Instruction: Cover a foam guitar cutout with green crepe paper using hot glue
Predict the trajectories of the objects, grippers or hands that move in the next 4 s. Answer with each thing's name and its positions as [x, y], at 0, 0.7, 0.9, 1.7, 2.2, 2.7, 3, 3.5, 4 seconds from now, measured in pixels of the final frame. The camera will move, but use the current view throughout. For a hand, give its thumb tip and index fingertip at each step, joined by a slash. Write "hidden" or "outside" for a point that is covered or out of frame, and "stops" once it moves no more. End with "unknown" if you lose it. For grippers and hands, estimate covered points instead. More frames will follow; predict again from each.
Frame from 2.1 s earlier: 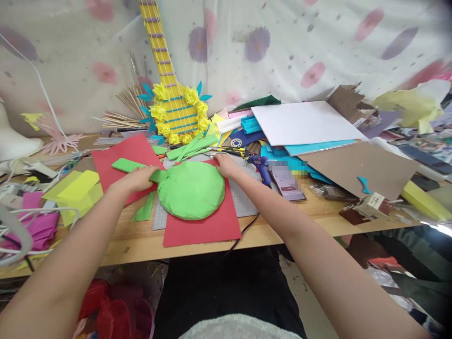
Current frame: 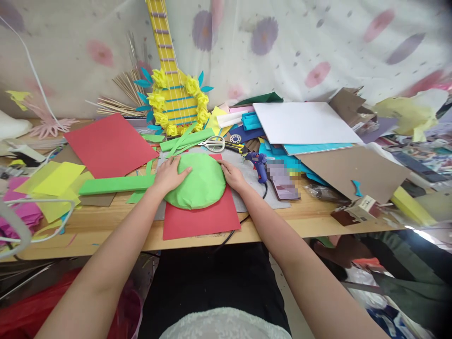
left hand: [190, 167]/[180, 156] [182, 160]/[176, 160] [181, 156]/[176, 156] [199, 158]/[194, 152] [209, 172]/[201, 158] stops
right hand: [222, 166]/[216, 161] [219, 167]/[217, 164] [226, 161]/[222, 156] [226, 173]/[219, 158] [227, 175]/[219, 159] stops

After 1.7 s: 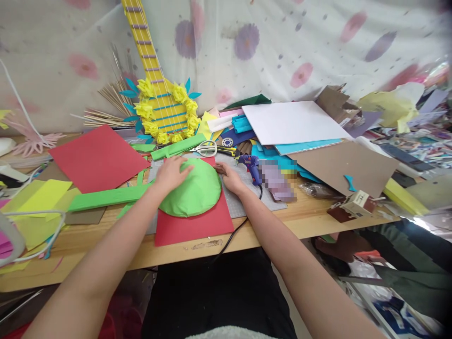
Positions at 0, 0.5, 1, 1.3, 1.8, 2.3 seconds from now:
left hand: [191, 165]/[186, 160] [202, 179]/[193, 165] stops

